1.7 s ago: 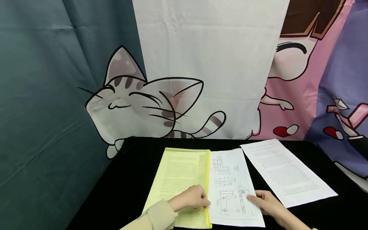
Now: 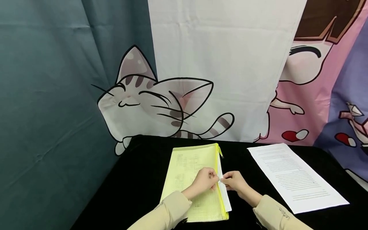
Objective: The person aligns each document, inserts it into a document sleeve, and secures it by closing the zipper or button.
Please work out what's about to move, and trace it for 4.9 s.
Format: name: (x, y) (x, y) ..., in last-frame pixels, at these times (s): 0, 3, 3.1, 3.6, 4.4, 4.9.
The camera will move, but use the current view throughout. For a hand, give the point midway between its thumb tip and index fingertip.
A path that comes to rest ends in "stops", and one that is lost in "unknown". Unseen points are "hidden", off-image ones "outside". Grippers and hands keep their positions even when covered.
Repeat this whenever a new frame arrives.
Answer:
printed text document: (293, 175) (264, 163) (255, 158) (217, 152) (223, 157) (229, 152)
left hand: (218, 182) (237, 178) (227, 175) (190, 173) (190, 175) (188, 157)
right hand: (220, 183) (302, 193) (292, 189) (250, 180) (254, 164) (254, 171)

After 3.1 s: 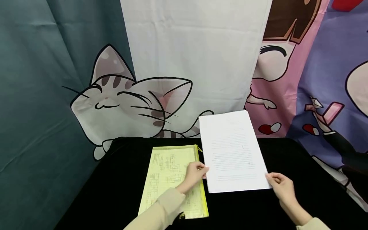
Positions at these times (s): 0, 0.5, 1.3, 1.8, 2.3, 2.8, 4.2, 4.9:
printed text document: (233, 152) (198, 149) (203, 153) (208, 148) (216, 130) (213, 131) (197, 165) (206, 142)
left hand: (208, 170) (172, 171) (172, 174) (169, 156) (184, 147) (187, 145) (166, 164) (180, 149)
right hand: (266, 178) (229, 173) (232, 158) (232, 164) (227, 159) (224, 160) (232, 166) (229, 165)

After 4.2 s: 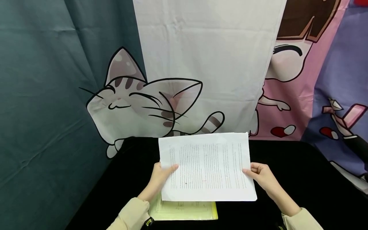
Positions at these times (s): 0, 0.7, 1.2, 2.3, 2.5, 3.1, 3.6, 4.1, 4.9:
yellow zippered document sleeve: (184, 210) (184, 210) (184, 210) (184, 210) (184, 210) (184, 210) (183, 180) stops
printed text document: (206, 167) (216, 143) (205, 142) (200, 172) (203, 175) (232, 176) (247, 171) (247, 180) (250, 189)
left hand: (176, 164) (189, 149) (191, 150) (182, 171) (185, 173) (198, 178) (211, 184) unknown
right hand: (243, 169) (239, 168) (229, 170) (228, 173) (226, 173) (252, 174) (268, 172) (268, 179) (269, 184)

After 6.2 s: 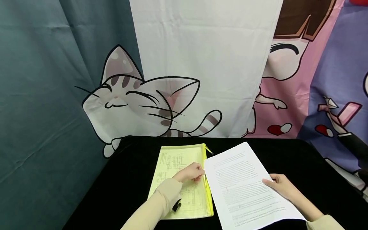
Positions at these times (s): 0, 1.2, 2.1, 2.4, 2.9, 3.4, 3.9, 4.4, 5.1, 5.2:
yellow zippered document sleeve: (182, 180) (183, 187) (185, 185) (185, 185) (187, 183) (188, 184) (188, 183) (188, 183) (192, 185) (192, 185)
printed text document: (247, 187) (237, 183) (239, 182) (238, 180) (237, 181) (233, 184) (227, 181) stops
left hand: (202, 175) (205, 184) (207, 183) (208, 183) (211, 182) (210, 180) (211, 178) (211, 177) (214, 177) (215, 178)
right hand: (263, 183) (254, 180) (255, 179) (256, 179) (254, 180) (255, 184) (244, 186) (237, 181) (228, 181) (227, 182)

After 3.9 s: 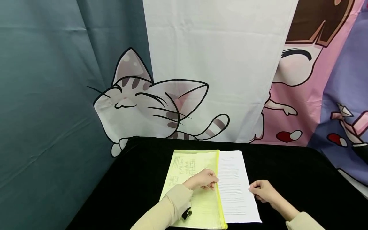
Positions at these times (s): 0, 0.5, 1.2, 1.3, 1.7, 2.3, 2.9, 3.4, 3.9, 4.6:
yellow zippered document sleeve: (194, 187) (194, 186) (198, 188) (198, 188) (205, 190) (207, 190) (235, 172) (234, 146) (232, 172) (224, 177)
printed text document: (233, 187) (233, 188) (231, 189) (231, 188) (208, 190) hidden hidden hidden hidden hidden
left hand: (217, 182) (217, 182) (220, 182) (221, 182) (228, 185) (233, 188) (223, 166) (195, 135) (188, 184) (186, 190)
right hand: (250, 193) (244, 187) (234, 187) (233, 188) (229, 189) (232, 177) (241, 148) (231, 139) (226, 179) (210, 204)

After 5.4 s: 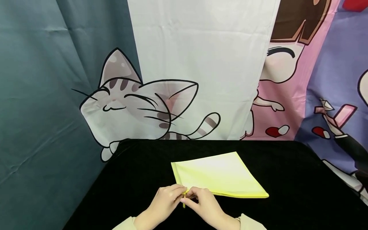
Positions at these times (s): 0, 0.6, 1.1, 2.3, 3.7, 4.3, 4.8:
yellow zippered document sleeve: (217, 175) (217, 174) (217, 175) (212, 174) (207, 163) (212, 170) (217, 180)
left hand: (185, 195) (187, 191) (187, 191) (173, 189) (160, 175) (161, 149) (180, 159)
right hand: (182, 201) (182, 195) (187, 196) (208, 194) (255, 162) (264, 143) (248, 152)

